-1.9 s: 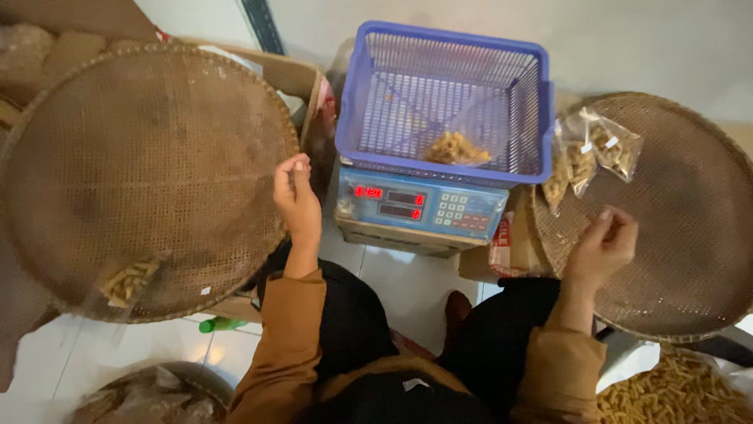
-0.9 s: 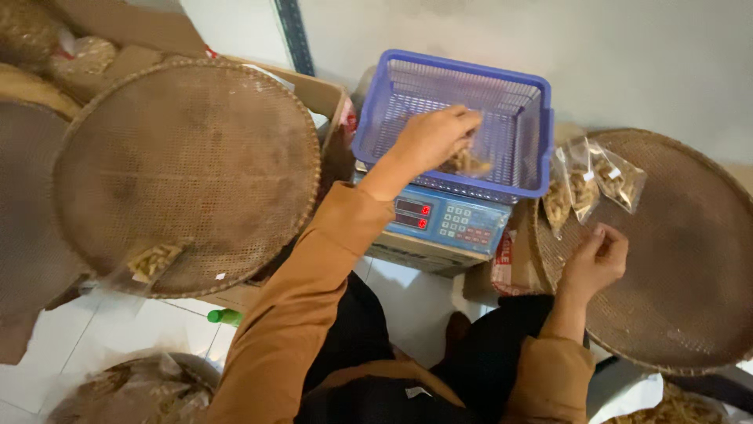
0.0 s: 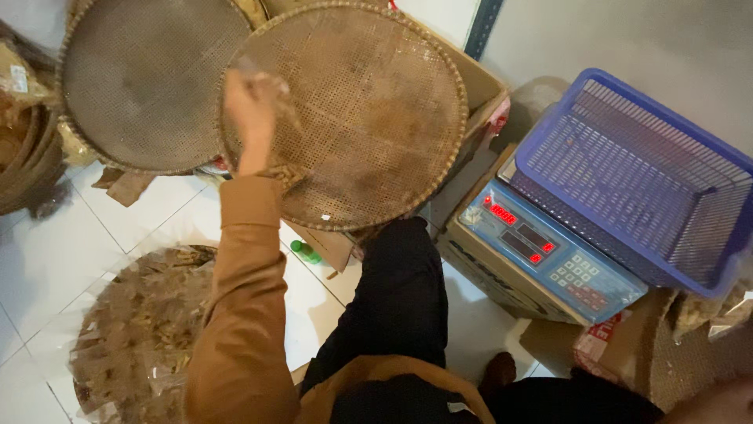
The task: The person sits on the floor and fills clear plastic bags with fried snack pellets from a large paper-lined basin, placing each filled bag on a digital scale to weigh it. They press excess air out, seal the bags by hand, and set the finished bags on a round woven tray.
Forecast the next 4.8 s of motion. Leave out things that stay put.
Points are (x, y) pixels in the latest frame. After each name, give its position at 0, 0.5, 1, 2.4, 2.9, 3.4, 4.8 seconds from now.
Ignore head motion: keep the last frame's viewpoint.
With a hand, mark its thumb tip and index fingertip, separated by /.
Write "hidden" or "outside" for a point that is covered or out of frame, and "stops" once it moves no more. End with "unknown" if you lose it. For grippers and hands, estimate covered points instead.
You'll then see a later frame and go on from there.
clear bag of snack pellets: (280, 104) (243, 153) (241, 159) stops
clear bag of snack pellets: outside outside outside outside outside outside (623, 219)
left hand: (264, 72)/(261, 77) (229, 158)/(218, 169) (293, 164)/(289, 166) (554, 323)/(541, 313) (557, 325)/(545, 317) (540, 319)/(527, 311) (545, 333)/(527, 323)
right hand: (746, 378)/(740, 384) outside/(743, 384) outside outside outside outside outside

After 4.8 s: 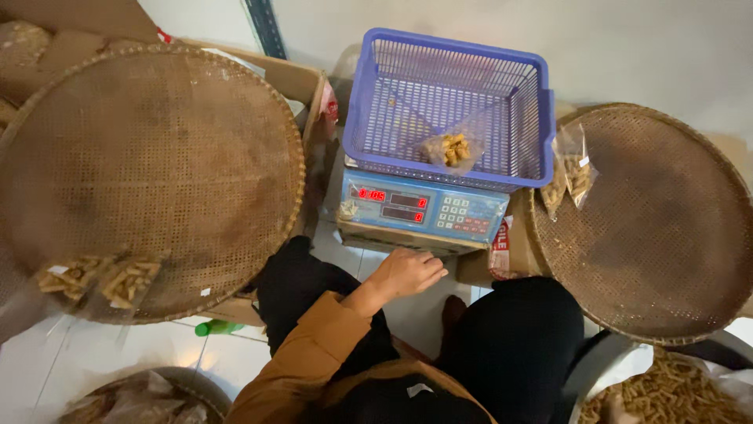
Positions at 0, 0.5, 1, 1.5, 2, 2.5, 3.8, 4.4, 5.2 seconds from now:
clear bag of snack pellets: (453, 148) (453, 148) (453, 148) (453, 148) (453, 148) (453, 148) (451, 138) (236, 185) (171, 276)
left hand: (444, 273)/(428, 272) (440, 271)/(425, 271) (441, 271)/(426, 270) (440, 270)/(428, 268) (441, 265)/(426, 264) (445, 259)/(431, 258) (449, 120)/(438, 114) (186, 191)/(195, 180) (136, 331)/(127, 327)
right hand: (616, 382)/(625, 385) (576, 393)/(583, 396) (578, 391)/(585, 395) (675, 374)/(685, 383) (516, 168)/(521, 160) (531, 143)/(531, 137) (596, 244)/(599, 244) (588, 251)/(590, 245) (585, 254)/(589, 253)

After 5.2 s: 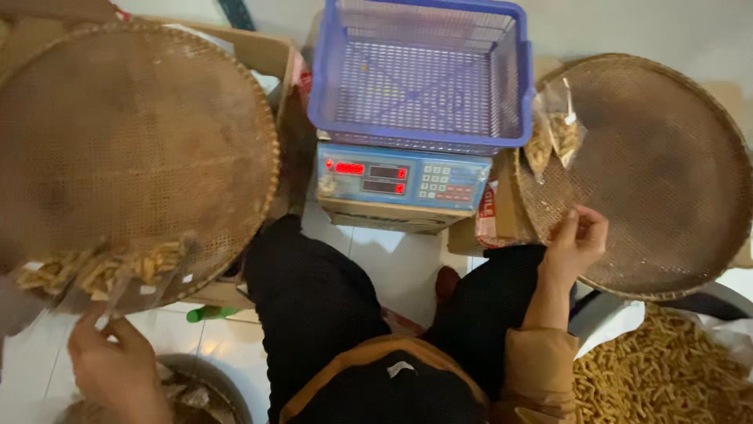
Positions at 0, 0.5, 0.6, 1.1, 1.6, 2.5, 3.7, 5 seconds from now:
clear bag of snack pellets: (565, 132) (565, 132) (565, 132) (551, 112) (561, 122) (496, 48) (430, 111) (430, 111)
left hand: (118, 319)/(109, 315) (384, 220)/(388, 208) (391, 224)/(393, 211) (383, 230)/(378, 216) (381, 228)/(377, 213) (375, 228)/(369, 217) (378, 234)/(372, 223) (374, 241)/(369, 231)
right hand: (572, 212)/(576, 210) (552, 190)/(559, 177) (556, 169)/(563, 155) (559, 88)/(554, 72) (579, 98)/(574, 92) outside (665, 278)/(685, 277) unknown

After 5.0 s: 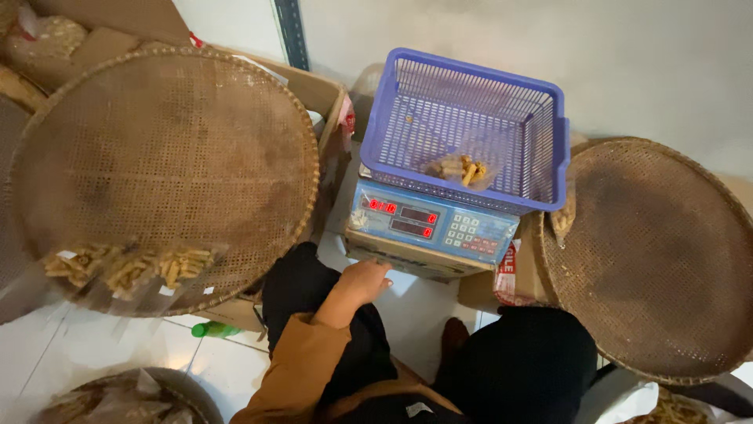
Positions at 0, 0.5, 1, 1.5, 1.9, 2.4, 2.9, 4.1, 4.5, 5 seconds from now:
clear bag of snack pellets: (461, 170) (461, 170) (461, 170) (461, 170) (461, 170) (461, 170) (405, 132) (226, 269) (232, 256) (232, 256)
clear bag of snack pellets: (562, 218) (562, 218) (562, 218) (562, 218) (562, 218) (562, 218) (562, 218) (562, 218) (560, 213) (601, 206)
left hand: (390, 283)/(386, 272) (394, 283)/(389, 273) (392, 284)/(387, 272) (400, 286)/(395, 276) (401, 289)/(398, 278) (482, 155)/(448, 121) (375, 130)/(384, 120) (178, 313)/(165, 294) (389, 268)/(394, 256) (386, 265)/(386, 256)

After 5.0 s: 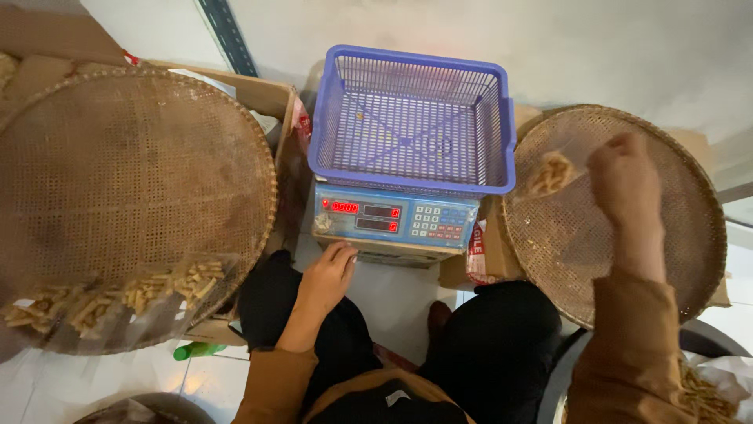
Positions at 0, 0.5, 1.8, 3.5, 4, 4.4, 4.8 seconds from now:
clear bag of snack pellets: (553, 173) (505, 136) (426, 154) (117, 209) (109, 263) hidden hidden
left hand: (353, 260)/(353, 252) (359, 261)/(357, 255) (364, 273)/(359, 271) (59, 217)/(72, 204) (54, 281)/(24, 271) (70, 297)/(50, 301) (184, 230)/(172, 227)
right hand: (610, 160)/(609, 158) (600, 68)/(602, 68) (659, 368)/(669, 368) unknown

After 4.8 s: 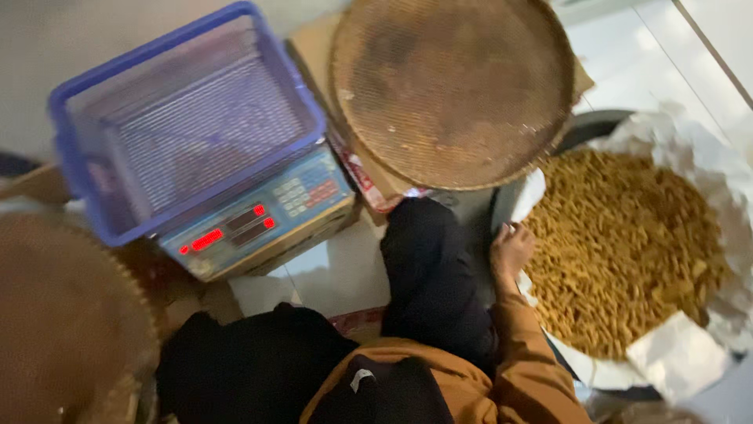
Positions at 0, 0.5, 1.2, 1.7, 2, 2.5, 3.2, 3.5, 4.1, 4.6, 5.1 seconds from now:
empty clear plastic bag: hidden hidden hidden hidden hidden (683, 369) (647, 311) (648, 310) (641, 309) (631, 305) (612, 261)
left hand: (49, 369)/(30, 377) (273, 286)/(272, 280) (518, 289)/(527, 284) (546, 240)/(546, 236) (542, 223)/(542, 221) (552, 235)/(552, 234) (535, 235)/(530, 231) (511, 222)/(510, 218) (522, 234)/(523, 232) (525, 234)/(524, 233) (550, 234)/(548, 244)
right hand: (505, 216)/(516, 215) (516, 230)/(525, 226) (692, 388)/(732, 406) (659, 370)/(706, 402) (660, 370)/(721, 410) (690, 392)/(691, 401) (624, 326)/(640, 324) (506, 264)/(514, 258) (592, 308)/(616, 287) (607, 284)/(609, 281) (638, 277)/(634, 270)

